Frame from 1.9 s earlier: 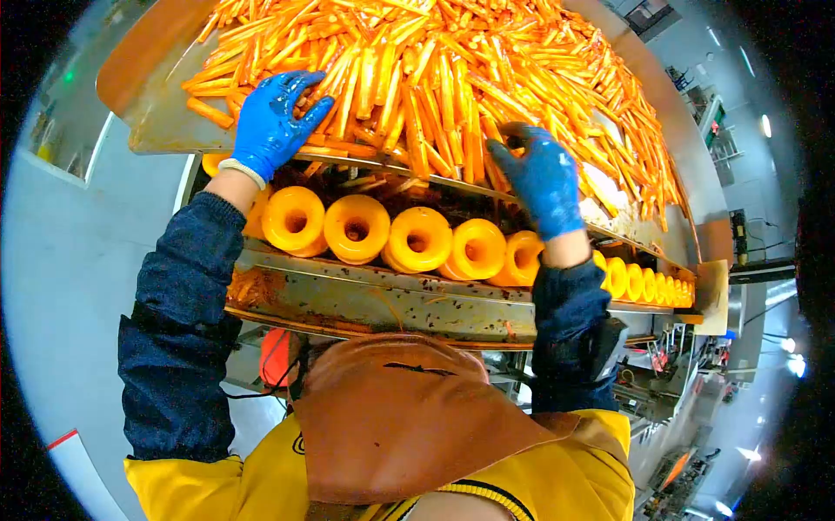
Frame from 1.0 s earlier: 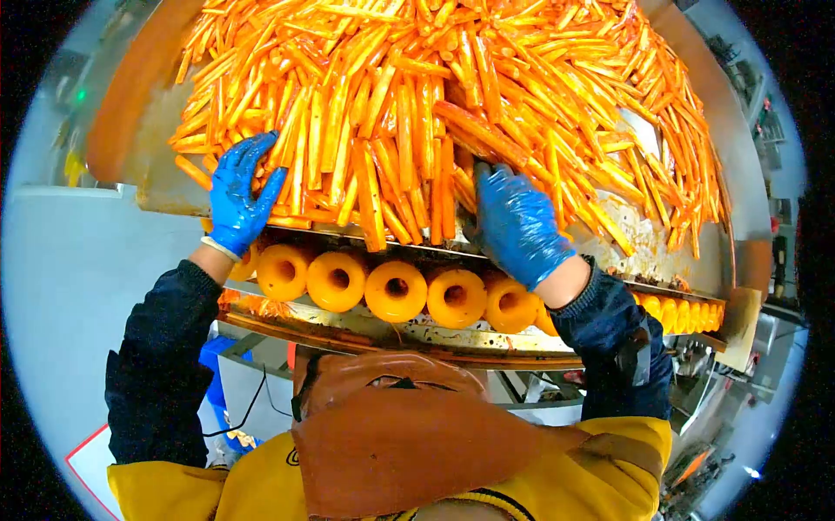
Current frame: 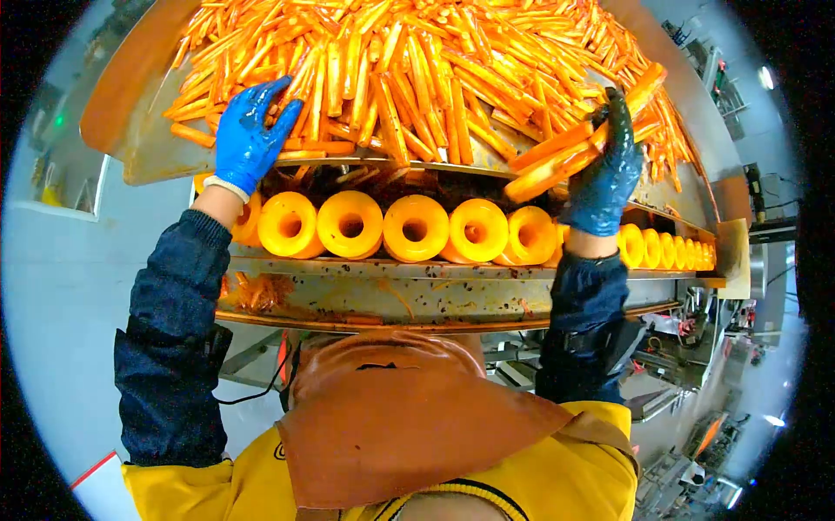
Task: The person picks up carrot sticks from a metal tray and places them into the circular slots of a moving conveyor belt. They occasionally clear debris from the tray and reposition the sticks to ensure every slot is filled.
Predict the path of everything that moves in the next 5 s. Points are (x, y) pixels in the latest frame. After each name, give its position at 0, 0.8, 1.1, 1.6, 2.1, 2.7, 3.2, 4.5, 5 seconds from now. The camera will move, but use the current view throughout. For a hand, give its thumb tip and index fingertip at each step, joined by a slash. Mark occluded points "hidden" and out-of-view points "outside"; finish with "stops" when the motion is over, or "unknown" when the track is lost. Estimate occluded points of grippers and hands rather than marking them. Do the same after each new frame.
bunch of carrot sticks: (581, 143) (401, 231) (354, 228) (373, 243) (409, 245) (375, 216) (394, 193) hidden hidden
carrot stick: hidden hidden hidden hidden hidden hidden hidden (583, 109) (505, 196)
left hand: (295, 107)/(287, 80) (412, 284)/(412, 258) (368, 268)/(368, 239) (378, 280)/(375, 251) (409, 293)/(405, 258) (406, 238)/(417, 222) (426, 222)/(431, 186) (281, 101)/(279, 85) (277, 101)/(276, 89)
right hand: (606, 114)/(605, 94) (518, 210)/(514, 181) (524, 223)/(523, 207) (560, 233)/(556, 219) (453, 257)/(470, 228) (530, 227)/(535, 226) (495, 222)/(507, 202) (570, 121)/(575, 123) (461, 191)/(463, 177)

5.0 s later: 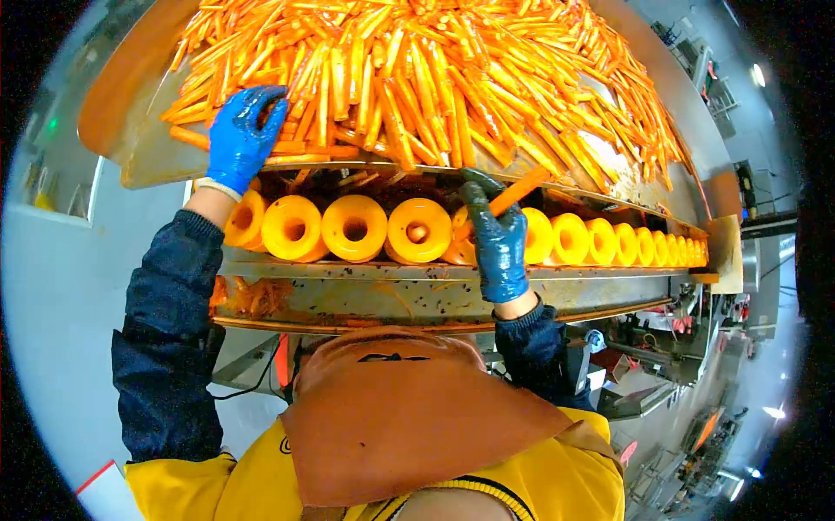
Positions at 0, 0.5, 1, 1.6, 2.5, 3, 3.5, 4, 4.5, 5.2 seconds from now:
bunch of carrot sticks: hidden hidden (509, 125) (485, 194) (392, 211) hidden hidden hidden hidden hidden
bunch of carrot sticks: hidden hidden hidden hidden hidden hidden (481, 91) (429, 179) (425, 235) (299, 218)
left hand: (282, 104)/(281, 92) (280, 104)/(279, 92) (278, 105)/(277, 93) (279, 105)/(278, 93) (276, 103)/(276, 94) (277, 104)/(276, 93) (278, 103)/(275, 93) (290, 113)/(280, 78) (353, 281)/(359, 268) (308, 246)/(309, 211)
right hand: (465, 193)/(465, 180) (436, 163)/(450, 164) (492, 85)/(493, 84) (461, 191)/(473, 176) (369, 211)/(373, 173) (367, 171)/(377, 154) (473, 49)/(472, 42) (460, 126)/(453, 109) (469, 204)/(476, 187) (480, 214)/(487, 191)

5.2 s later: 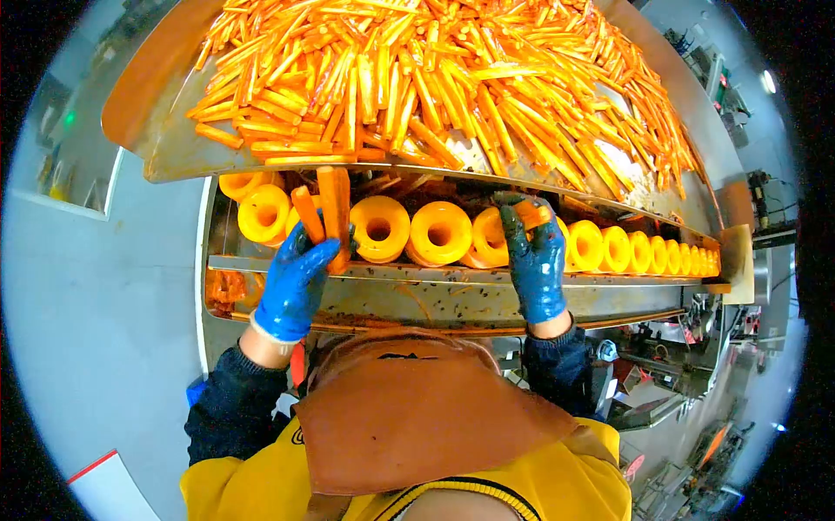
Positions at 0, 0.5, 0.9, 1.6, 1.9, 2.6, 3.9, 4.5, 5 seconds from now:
bunch of carrot sticks: (326, 215) (311, 204) hidden hidden hidden hidden hidden hidden hidden
bunch of carrot sticks: hidden hidden (434, 130) (537, 120) (456, 192) (490, 212) (593, 248) (556, 232) (546, 223)
bunch of carrot sticks: hidden hidden hidden (301, 72) (298, 135) (268, 216) (293, 224) (302, 226) (311, 228)
left hand: (335, 242)/(336, 210) (337, 217)/(343, 187) (376, 116)/(367, 69) (306, 45)/(302, 42) (292, 103)/(283, 86) (270, 204)/(261, 179) (301, 215)/(286, 187) (306, 221)/(289, 193) (314, 219)/(297, 191)
right hand: (501, 217)/(508, 195) (465, 227)/(473, 203) (432, 96)/(450, 88) (539, 90)/(532, 91) (434, 185)/(439, 172) (459, 214)/(467, 213) (592, 230)/(597, 214) (527, 224)/(536, 217) (526, 225)/(526, 221)

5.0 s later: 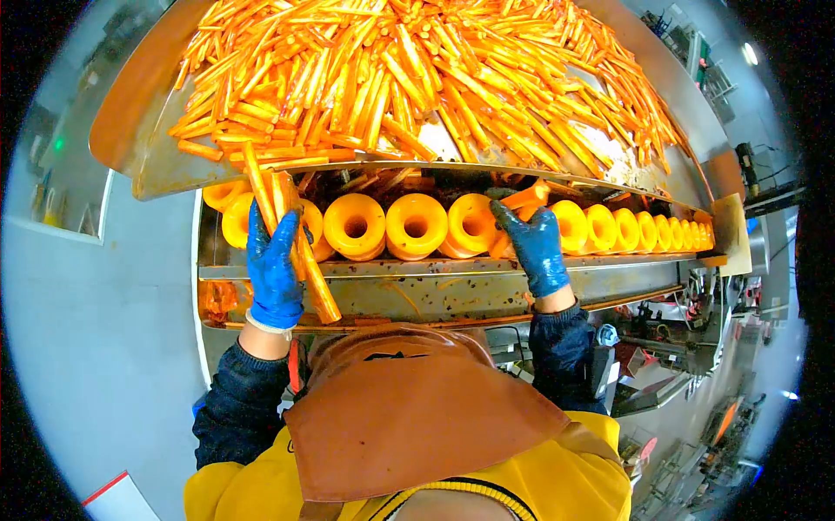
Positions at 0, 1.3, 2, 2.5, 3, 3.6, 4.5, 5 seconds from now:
bunch of carrot sticks: (288, 228) (379, 204) (437, 270) (402, 182) (436, 197) hidden hidden hidden
bunch of carrot sticks: hidden hidden hidden hidden hidden (503, 119) (518, 179) (491, 183)
bunch of carrot sticks: hidden hidden hidden hidden hidden hidden (299, 83) (315, 143)
left hand: (289, 219)/(273, 194) (388, 223)/(379, 194) (456, 280)/(468, 249) (404, 203)/(412, 185) (432, 215)/(440, 186) (368, 110)/(343, 68) (302, 88)/(286, 71) (317, 191)/(297, 153)
right hand: (501, 209)/(501, 206) (414, 278)/(400, 255) (428, 255)/(427, 245) (479, 209)/(494, 193) (514, 200)/(521, 192) (504, 130)/(512, 116) (523, 199)/(527, 177) (457, 204)/(458, 184)

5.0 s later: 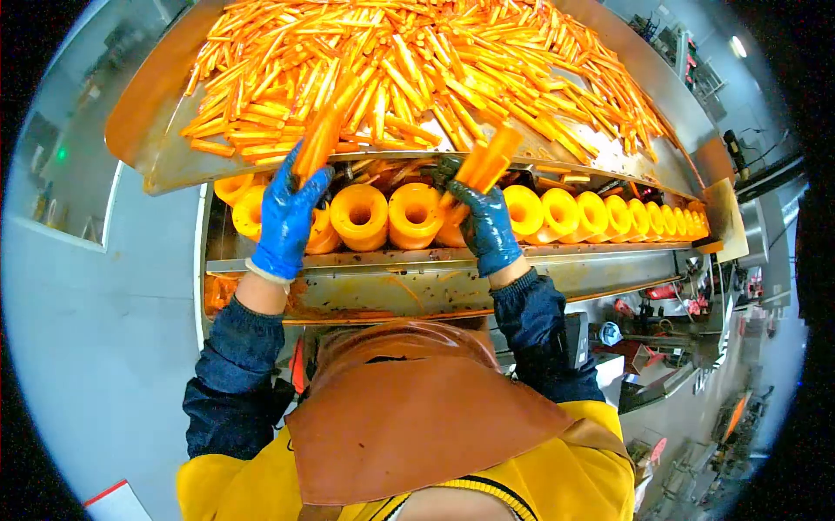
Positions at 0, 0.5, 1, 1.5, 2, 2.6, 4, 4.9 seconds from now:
bunch of carrot sticks: (483, 167) (505, 164) hidden hidden hidden hidden hidden hidden
bunch of carrot sticks: (325, 130) (332, 183) (316, 186) (331, 196) (329, 215) (358, 211) (428, 251) (519, 217)
carrot stick: hidden hidden (448, 197) (481, 207) hidden hidden hidden hidden
left hand: (327, 171)/(308, 141) (334, 223)/(318, 188) (318, 226)/(298, 191) (332, 239)/(316, 202) (327, 261)/(312, 219) (351, 255)/(340, 210) (416, 287)/(415, 244) (503, 251)/(511, 211)
right hand: (453, 186)/(454, 170) (475, 190)/(473, 181) (460, 206)/(467, 190) (496, 211)/(497, 195) (480, 195)/(482, 196) (496, 201)/(494, 196) (431, 248)/(415, 232) (514, 209)/(506, 198)

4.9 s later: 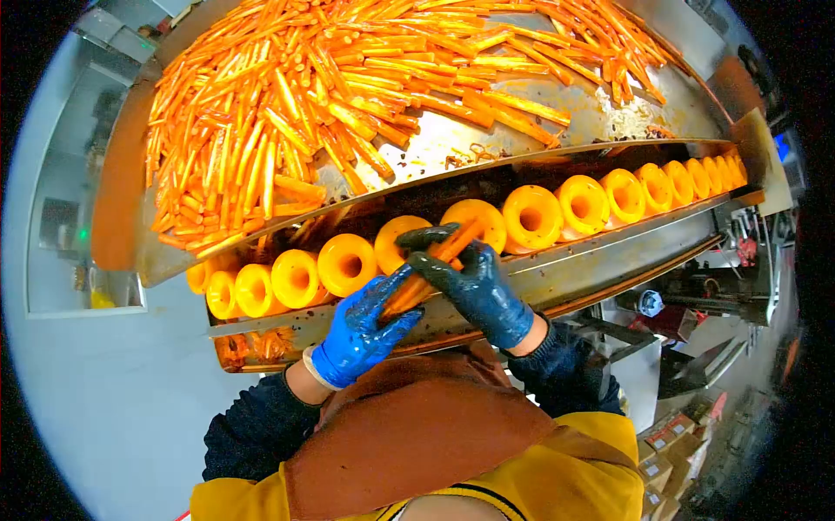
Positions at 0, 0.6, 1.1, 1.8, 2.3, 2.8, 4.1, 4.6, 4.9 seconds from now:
bunch of carrot sticks: (428, 270) (452, 193) (530, 181) hidden hidden hidden hidden hidden hidden
bunch of carrot sticks: (511, 115) (511, 115) (511, 115) (475, 99) (509, 51) (631, 173) hidden hidden hidden
bunch of carrot sticks: (355, 154) (355, 154) (355, 154) (355, 154) (352, 129) (278, 140) (487, 196) (545, 169) (528, 157)
left hand: (414, 316)/(410, 270) (449, 232)/(455, 203) (546, 212)/(556, 196) (323, 157)/(373, 119) (332, 127)/(340, 109) (270, 122)/(283, 98) (494, 235)/(500, 199) (553, 191)/(535, 171) (558, 162)/(547, 163)
right hand: (416, 264)/(410, 246) (523, 218)/(549, 177) (586, 195)/(596, 187) (469, 116)/(478, 89) (497, 78)/(525, 56) (610, 166)/(611, 175) (487, 244)/(487, 202) (569, 210)/(592, 188) (549, 211)/(575, 194)

